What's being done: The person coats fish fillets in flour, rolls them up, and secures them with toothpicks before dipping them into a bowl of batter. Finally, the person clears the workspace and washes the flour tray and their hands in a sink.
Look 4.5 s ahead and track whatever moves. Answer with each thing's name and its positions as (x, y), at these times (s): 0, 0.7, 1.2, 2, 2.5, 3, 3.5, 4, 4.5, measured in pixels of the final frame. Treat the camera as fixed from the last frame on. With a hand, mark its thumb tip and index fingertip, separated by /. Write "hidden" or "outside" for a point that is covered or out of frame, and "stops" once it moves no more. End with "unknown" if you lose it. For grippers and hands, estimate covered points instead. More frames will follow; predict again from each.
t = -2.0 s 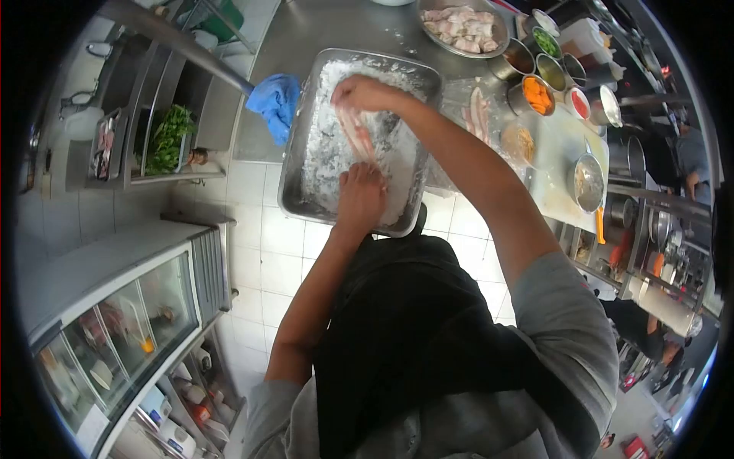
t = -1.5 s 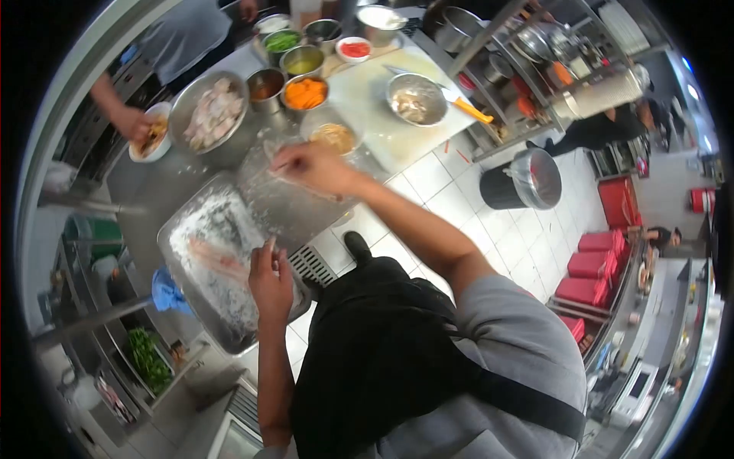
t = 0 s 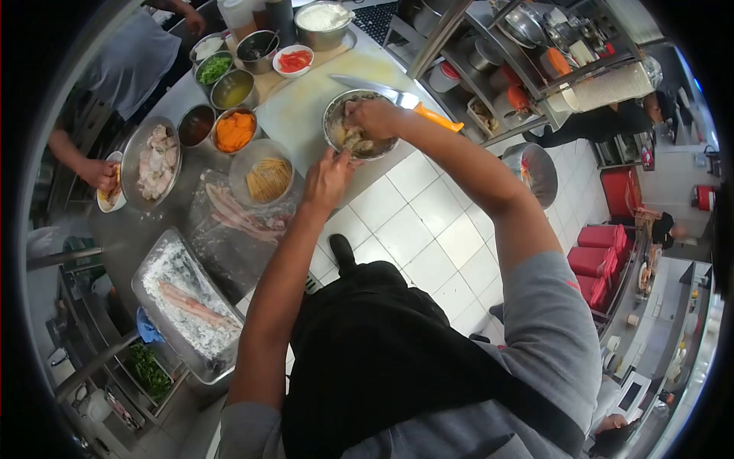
small battered piece of filling: (353, 120) (380, 102) (220, 336) (213, 321) (212, 314) (214, 325) hidden hidden hidden
left hand: (356, 160)/(347, 148) (344, 176)/(331, 158) (204, 343)/(194, 338) (229, 333)/(210, 322) (226, 328)/(218, 318) (218, 335)/(213, 327) (191, 332)/(185, 332) (207, 328)/(200, 322) (202, 327)/(196, 321)
right hand: (369, 132)/(351, 126) (373, 97)/(369, 95) (229, 333)/(220, 333) (218, 309)/(211, 308) (213, 301)/(204, 300) (212, 317)/(208, 317) (212, 315)/(208, 311) (207, 312)/(197, 307) (207, 314)/(201, 312)

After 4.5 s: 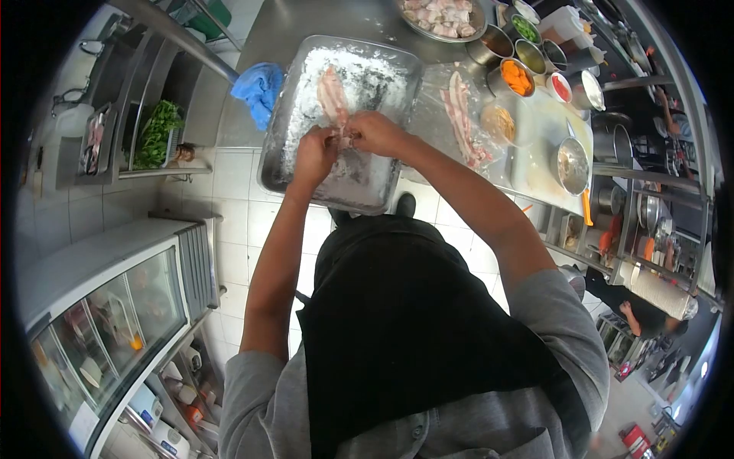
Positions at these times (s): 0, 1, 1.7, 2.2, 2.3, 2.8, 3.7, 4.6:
pink fish fillet: (334, 103) (337, 105) (336, 101) (334, 95) (335, 95) (336, 98) (336, 94) (338, 119)
left hand: (334, 141)/(335, 131) (340, 153)/(344, 134) (338, 140)/(336, 124) (335, 120)/(335, 107) (330, 120)/(330, 105) (329, 116)/(329, 108) (328, 109)/(329, 97) (330, 125)/(331, 109)
right hand: (354, 138)/(351, 131) (354, 146)/(354, 137) (350, 134)/(346, 122) (347, 132)/(340, 113) (347, 126)/(342, 109) (344, 124)/(341, 107) (344, 107)/(339, 93) (338, 124)/(342, 109)

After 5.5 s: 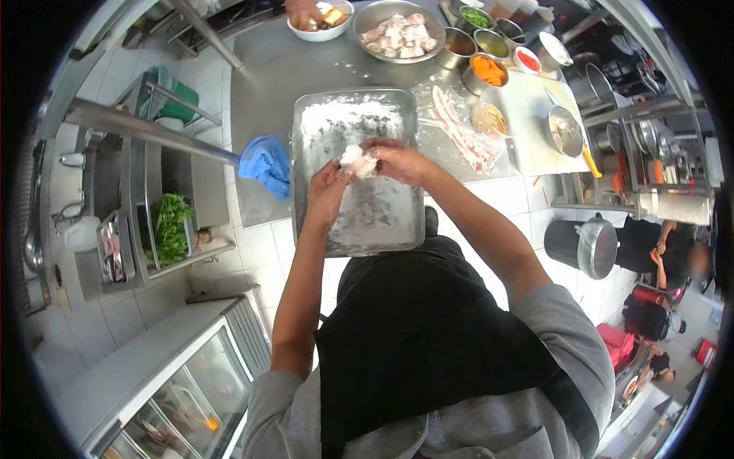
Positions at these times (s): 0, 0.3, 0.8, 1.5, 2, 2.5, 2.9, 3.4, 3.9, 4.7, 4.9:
pink fish fillet: (359, 162) (366, 172) (366, 175) (385, 165) (365, 170) (362, 164) (364, 164) (363, 158) (358, 158) (369, 67) (388, 21)
wooden toothpick: hidden hidden hidden hidden hidden hidden (497, 117) (395, 162) (373, 169) hidden hidden
left hand: (350, 167)/(353, 154) (360, 170)/(363, 163) (356, 170)/(360, 163) (379, 167)/(382, 153) (353, 167)/(362, 154) (355, 164)/(354, 151) (357, 168)/(353, 161) (369, 163)/(366, 149) (361, 172)/(358, 154) (374, 76)/(365, 65) (389, 25)/(384, 8)
right hand: (372, 148)/(358, 145) (382, 164)/(375, 163) (489, 108)/(486, 105) (488, 113)/(481, 106) (494, 115)/(493, 113) (510, 117)/(505, 113) (497, 119)/(492, 116) (406, 168)/(406, 160) (378, 171)/(382, 164) (447, 152)/(441, 152) (511, 168)/(507, 164)

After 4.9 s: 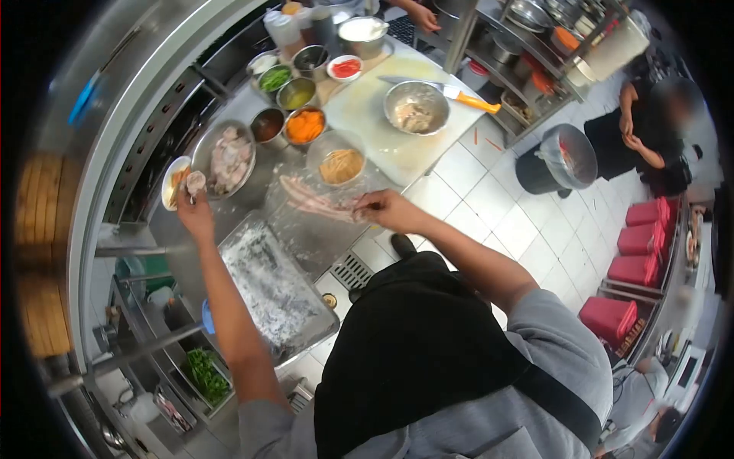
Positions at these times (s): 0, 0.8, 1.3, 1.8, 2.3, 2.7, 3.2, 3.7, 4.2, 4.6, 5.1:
pink fish fillet: (315, 201) (311, 197) (307, 197) (284, 184) (250, 241) (253, 286) (267, 275) (274, 278) (277, 277) (266, 269) (258, 286)
left hand: (198, 185)/(185, 175) (321, 222)/(318, 216) (317, 225)/(310, 216) (282, 200)/(268, 184) (260, 268)/(260, 257) (228, 310)/(229, 308) (245, 265)/(241, 262) (250, 263)/(254, 259) (256, 280)/(255, 272) (271, 295)/(267, 288) (273, 325)/(268, 318)
right hand: (362, 214)/(358, 210) (354, 215)/(347, 207) (335, 214)/(341, 205) (260, 185)/(269, 172) (201, 230)/(209, 223) (264, 275)/(268, 279) (283, 302)/(294, 302) (292, 314)/(307, 310) (244, 253)/(241, 251) (247, 253)/(248, 245) (257, 280)/(253, 279)

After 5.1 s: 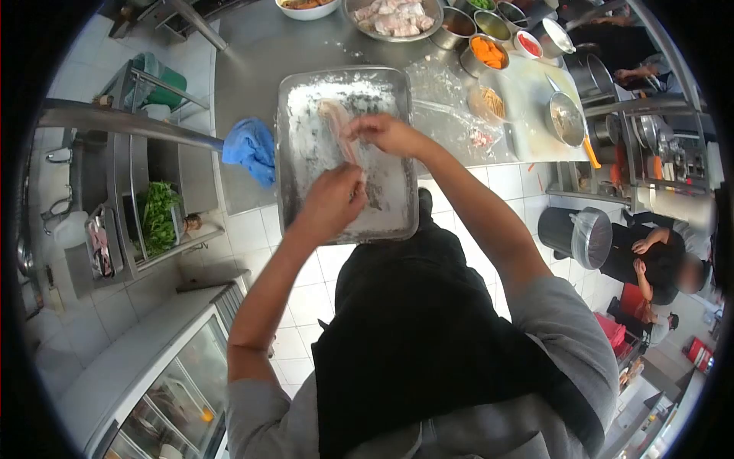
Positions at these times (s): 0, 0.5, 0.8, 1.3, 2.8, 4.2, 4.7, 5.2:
left hand: (358, 190)/(359, 179) (321, 137)/(323, 134) (323, 123)/(327, 121) (332, 101)/(328, 100) (329, 101)/(326, 90) (464, 138)/(470, 128) (559, 144)/(560, 131) (553, 130)/(552, 128)
right hand: (360, 132)/(350, 128) (364, 185)/(357, 180) (357, 184)/(356, 184) (356, 163)/(359, 165) (365, 185)/(367, 179) (524, 148)/(521, 137) (559, 134)/(555, 131) (550, 139)/(549, 134)

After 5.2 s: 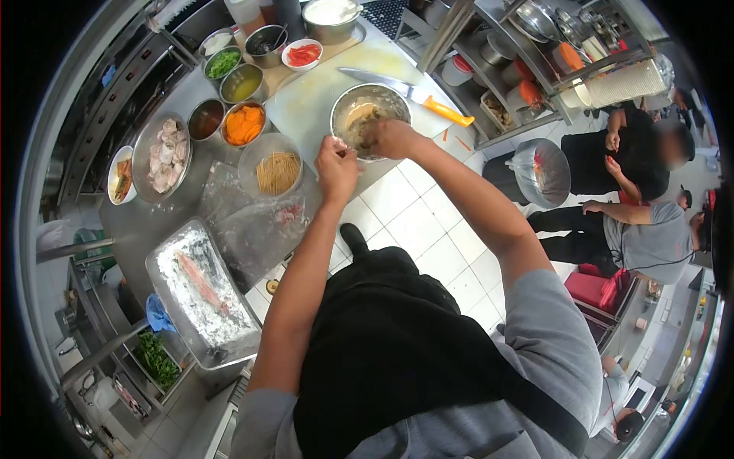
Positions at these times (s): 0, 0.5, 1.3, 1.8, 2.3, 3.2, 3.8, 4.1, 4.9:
rectangular metal flour tray: (204, 293) (204, 293) (211, 293) (206, 277) (189, 281) stops
pink fish fillet: (202, 282) (202, 282) (202, 282) (202, 282) (202, 282) (174, 267) stops
small battered piece of filling: (367, 135) (385, 105) (217, 289) (223, 292) (209, 293) (190, 285) hidden hidden hidden
left hand: (353, 144)/(348, 144) (352, 143)/(346, 146) (180, 343)/(168, 341) (178, 323)/(172, 319) (178, 318)/(166, 316) (203, 297)/(198, 293) (176, 286)/(172, 281) (192, 291)/(184, 281) (193, 290)/(183, 279)
right hand: (368, 148)/(369, 140) (388, 105)/(382, 96) (222, 292)/(216, 287) (231, 296)/(229, 291) (225, 299)/(217, 295) (191, 283)/(185, 277) (196, 283)/(194, 278) (193, 275)/(189, 269) (194, 277)/(188, 274)

